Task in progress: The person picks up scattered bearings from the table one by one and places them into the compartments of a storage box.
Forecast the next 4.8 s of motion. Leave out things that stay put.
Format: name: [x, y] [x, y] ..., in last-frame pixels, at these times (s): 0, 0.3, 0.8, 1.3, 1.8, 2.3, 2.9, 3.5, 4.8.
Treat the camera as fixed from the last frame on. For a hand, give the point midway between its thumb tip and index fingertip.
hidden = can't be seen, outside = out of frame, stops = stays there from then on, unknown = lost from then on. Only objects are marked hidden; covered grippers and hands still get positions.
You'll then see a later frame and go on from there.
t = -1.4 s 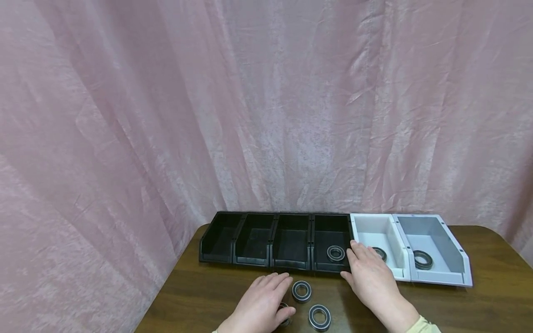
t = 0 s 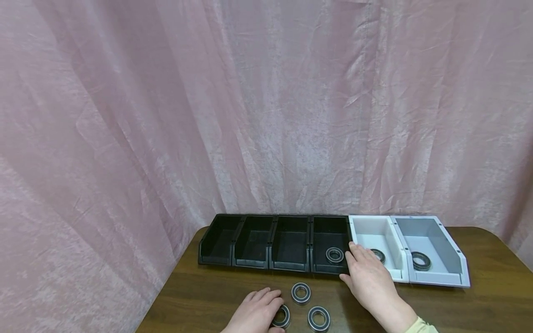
metal ball bearing: [281, 315] [281, 315] [281, 315] [281, 315] [281, 315] [280, 316] [281, 315] [282, 315] [297, 305]
left hand: [283, 317] [282, 318] [282, 317] [282, 318] [281, 318] [282, 318] [282, 318] [283, 319] [297, 307]

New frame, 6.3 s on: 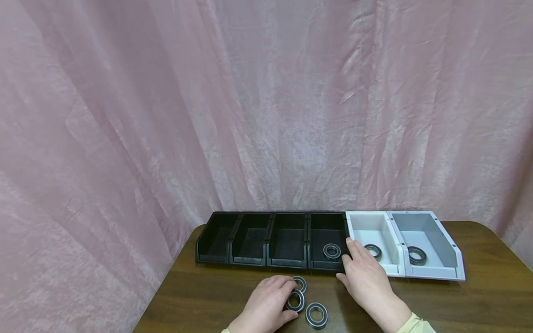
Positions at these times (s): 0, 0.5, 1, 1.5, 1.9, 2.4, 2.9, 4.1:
metal ball bearing: [294, 300] [294, 299] [293, 283] [290, 260] [287, 245] [288, 238] [288, 239] [290, 244]
left hand: [294, 301] [295, 301] [293, 283] [290, 259] [287, 245] [287, 237] [287, 239] [288, 244]

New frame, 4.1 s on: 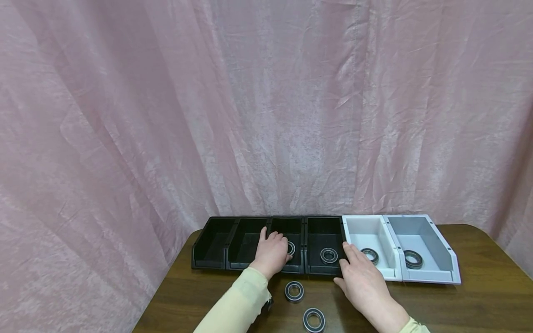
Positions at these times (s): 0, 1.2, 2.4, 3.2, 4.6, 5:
left hand: [285, 249] [286, 252] [289, 247] [294, 265] [308, 294] [310, 306]

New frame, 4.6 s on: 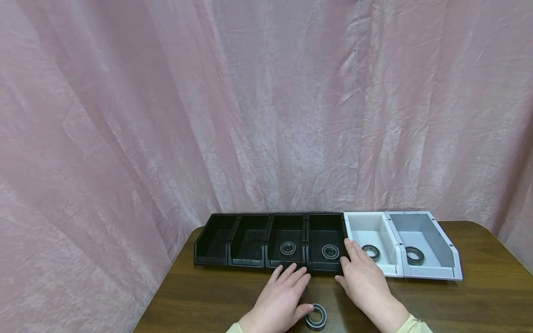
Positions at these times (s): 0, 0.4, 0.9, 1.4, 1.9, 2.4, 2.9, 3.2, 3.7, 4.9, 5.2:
metal ball bearing: [315, 316] [315, 316] [315, 316] [315, 316] [315, 316] [315, 316] [315, 316] [315, 318] [314, 318] [310, 308] [307, 299]
left hand: [310, 290] [312, 302] [314, 313] [311, 317] [309, 319] [314, 317] [315, 318] [315, 319] [314, 320] [310, 309] [307, 300]

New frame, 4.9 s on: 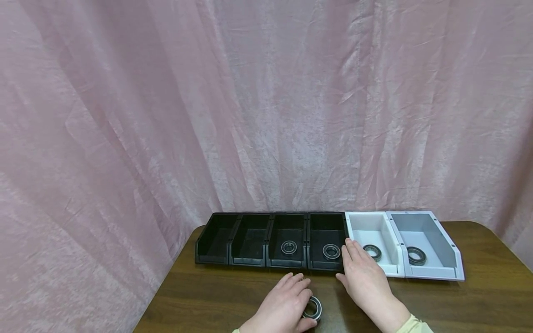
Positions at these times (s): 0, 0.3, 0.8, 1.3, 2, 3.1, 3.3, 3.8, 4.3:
metal ball bearing: [311, 307] [307, 299] [298, 282] [287, 269] [276, 253] [262, 243] stops
left hand: [311, 309] [308, 300] [299, 281] [288, 268] [276, 253] [262, 243] stops

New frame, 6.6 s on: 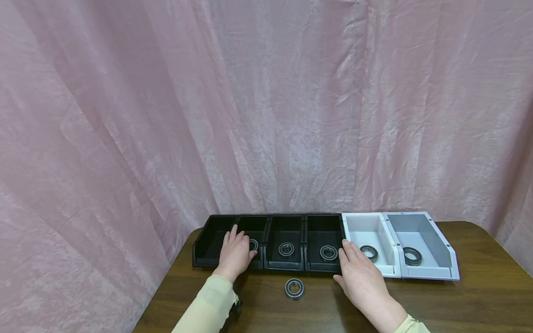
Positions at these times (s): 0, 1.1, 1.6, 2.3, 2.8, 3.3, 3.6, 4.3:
left hand: [250, 246] [251, 248] [252, 252] [252, 254] [253, 245] [254, 237] [258, 237] [273, 252]

